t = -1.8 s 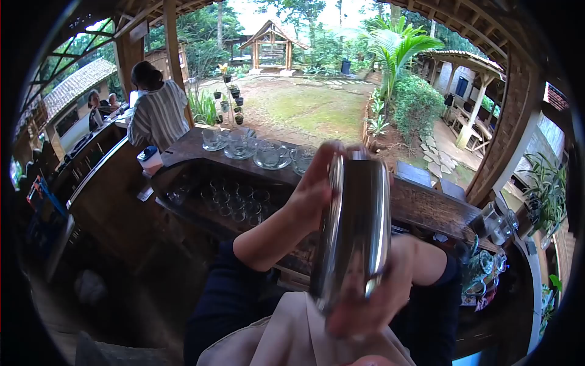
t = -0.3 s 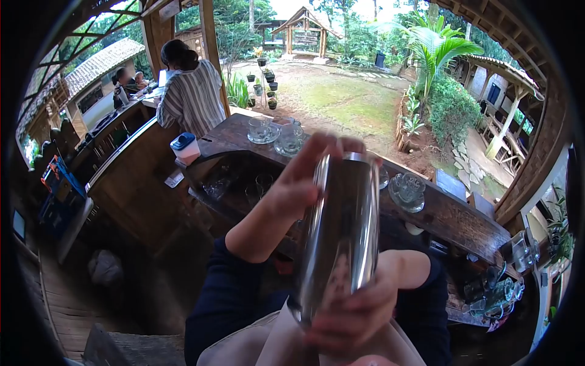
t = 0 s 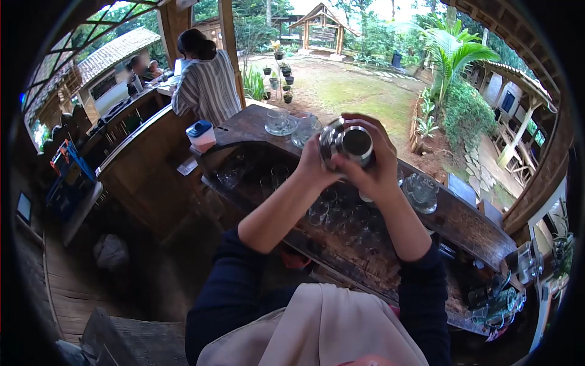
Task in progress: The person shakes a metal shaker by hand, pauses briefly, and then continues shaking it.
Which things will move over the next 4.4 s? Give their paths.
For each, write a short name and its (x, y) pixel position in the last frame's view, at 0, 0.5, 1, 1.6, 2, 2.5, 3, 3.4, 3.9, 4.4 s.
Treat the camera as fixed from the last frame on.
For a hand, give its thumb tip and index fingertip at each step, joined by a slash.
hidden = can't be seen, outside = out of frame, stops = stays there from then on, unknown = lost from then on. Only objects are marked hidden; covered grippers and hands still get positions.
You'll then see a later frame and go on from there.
stainless steel cocktail shaker: (345, 145) (351, 150) (343, 164) (337, 180) (380, 155) (433, 172) (502, 192) (524, 258) (550, 282) (549, 290)
left hand: (324, 126)/(343, 126) (328, 137)/(348, 137) (319, 149)/(343, 150) (329, 133)/(352, 137) (359, 135)/(378, 139) (424, 145)/(439, 146) (492, 182)/(505, 186) (537, 176)/(549, 206) unknown
right hand: (338, 158)/(344, 131) (343, 159)/(351, 131) (332, 185)/(345, 154) (329, 217)/(331, 189) (373, 174)/(387, 139) (420, 205)/(440, 165) (489, 214)/(513, 183) (512, 280)/(539, 270) unknown

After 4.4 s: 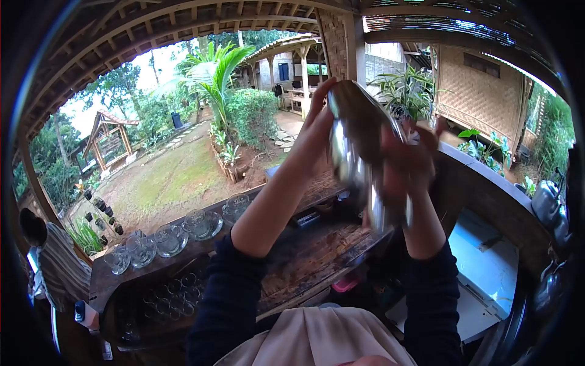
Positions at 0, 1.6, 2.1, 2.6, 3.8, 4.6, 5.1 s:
stainless steel cocktail shaker: (367, 151) (363, 117) (351, 119) (332, 146) (217, 177) (189, 289) (169, 301)
left hand: (332, 103)/(339, 85) (339, 99)/(351, 93) (326, 103)/(342, 99) (301, 115)/(316, 109) (197, 170)/(214, 163) (146, 268)/(149, 222) (125, 284)/(136, 237)
right hand: (364, 167)/(378, 142) (366, 117)/(385, 95) (351, 122)/(366, 102) (331, 154)/(344, 138) (218, 195)/(216, 167) (206, 333)/(205, 340) (207, 349)/(209, 358)

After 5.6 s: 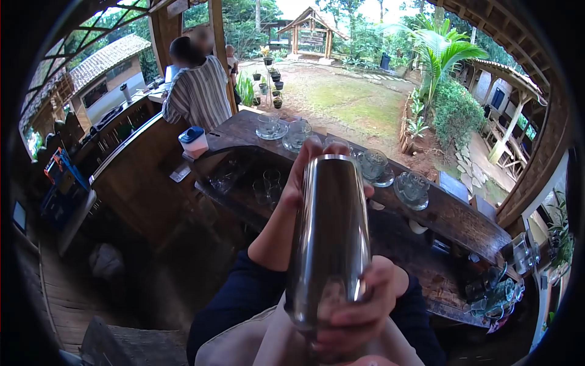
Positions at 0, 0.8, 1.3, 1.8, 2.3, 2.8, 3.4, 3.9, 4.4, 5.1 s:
stainless steel cocktail shaker: (330, 240) (342, 163) (358, 159) (374, 152) (419, 153) (478, 179) (524, 231) (544, 247) (553, 244) (549, 269)
left hand: (286, 162)/(330, 139) (317, 141)/(338, 142) (322, 137)/(345, 140) (353, 133)/(373, 138) (398, 126)/(419, 136) (467, 161)/(481, 163) (530, 169)/(543, 195) (555, 179)/(563, 195) (557, 187)/(560, 197) unknown
right hand: (319, 303)/(321, 323) (336, 187)/(346, 160) (350, 178)/(365, 147) (364, 179)/(376, 143) (415, 182)/(430, 148) (469, 202)/(492, 175) (518, 264)/(542, 252) (534, 271)/(555, 260) unknown

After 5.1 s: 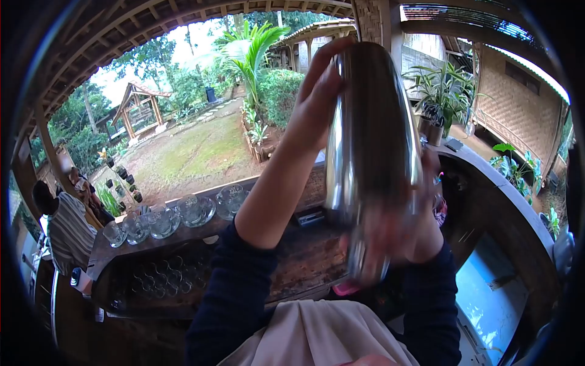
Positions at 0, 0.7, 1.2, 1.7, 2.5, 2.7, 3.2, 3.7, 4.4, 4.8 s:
stainless steel cocktail shaker: (372, 156) (272, 125) (178, 211) (136, 245) (115, 277) (123, 275) (126, 281) (129, 287) (125, 262) (141, 242)
left hand: (330, 59)/(353, 53) (264, 115)/(285, 110) (163, 180)/(178, 160) (115, 210)/(126, 198) (101, 242)/(112, 227) (105, 242)/(118, 225) (107, 258)/(116, 240) (107, 260)/(117, 243) (118, 252)/(127, 240) (137, 241)/(142, 227)
right hand: (359, 186)/(375, 152) (269, 149)/(272, 111) (169, 239)/(158, 211) (139, 278)/(122, 256) (114, 301)/(90, 284) (116, 296)/(100, 280) (126, 302)/(110, 279) (139, 324)/(130, 319) (122, 285)/(112, 261) (129, 262)/(127, 238)

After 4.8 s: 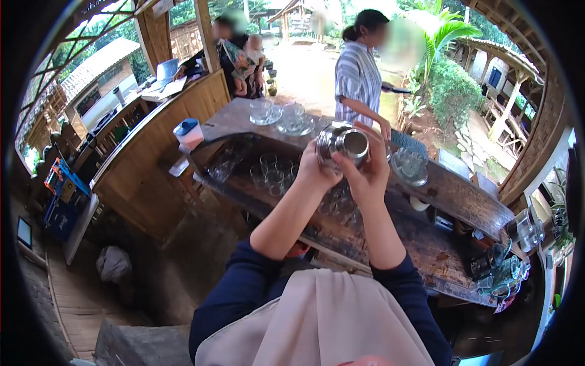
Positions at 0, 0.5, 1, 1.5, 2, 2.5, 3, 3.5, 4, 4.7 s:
stainless steel cocktail shaker: (340, 146) (366, 145) (424, 148) (500, 163) (542, 193) (558, 220) (567, 225) hidden (561, 225) outside
left hand: (319, 139)/(337, 130) (344, 137)/(362, 135) (411, 147)/(424, 146) (476, 139)/(484, 144) (522, 165)/(529, 177) (545, 188)/(549, 202) (554, 190)/(559, 203) (556, 211)/(566, 202) (539, 179)/(548, 191) unknown
right hand: (331, 162)/(348, 137) (359, 160)/(378, 135) (416, 165)/(437, 141) (506, 174)/(523, 156) (548, 210)/(563, 198) unknown

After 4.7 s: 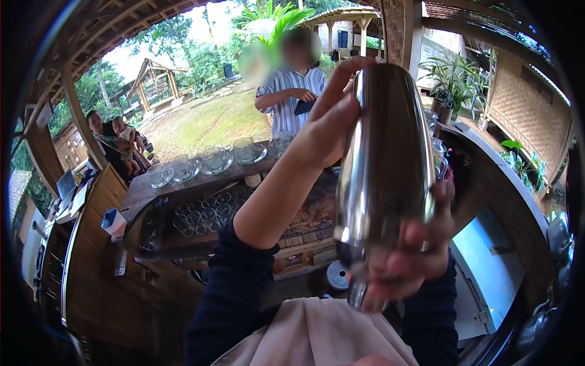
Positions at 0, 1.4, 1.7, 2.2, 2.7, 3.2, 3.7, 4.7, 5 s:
stainless steel cocktail shaker: (384, 178) (432, 111) (413, 85) (388, 73) (374, 77) (334, 86) (279, 108) (221, 147) (248, 182)
left hand: (347, 81)/(377, 72) (412, 73)/(423, 77) (408, 79)/(412, 76) (386, 81)/(388, 72) (365, 69)/(376, 73) (336, 95)/(338, 81) (280, 105)/(290, 101) (203, 147)/(215, 138) (196, 160)/(210, 136)
right hand: (372, 179)/(388, 167) (438, 124)/(448, 106) (417, 96)/(428, 80) (388, 75)/(396, 61) (370, 80)/(381, 61) (327, 91)/(335, 71) (276, 116)/(278, 95) (224, 157)/(223, 132) (260, 223)/(265, 222)

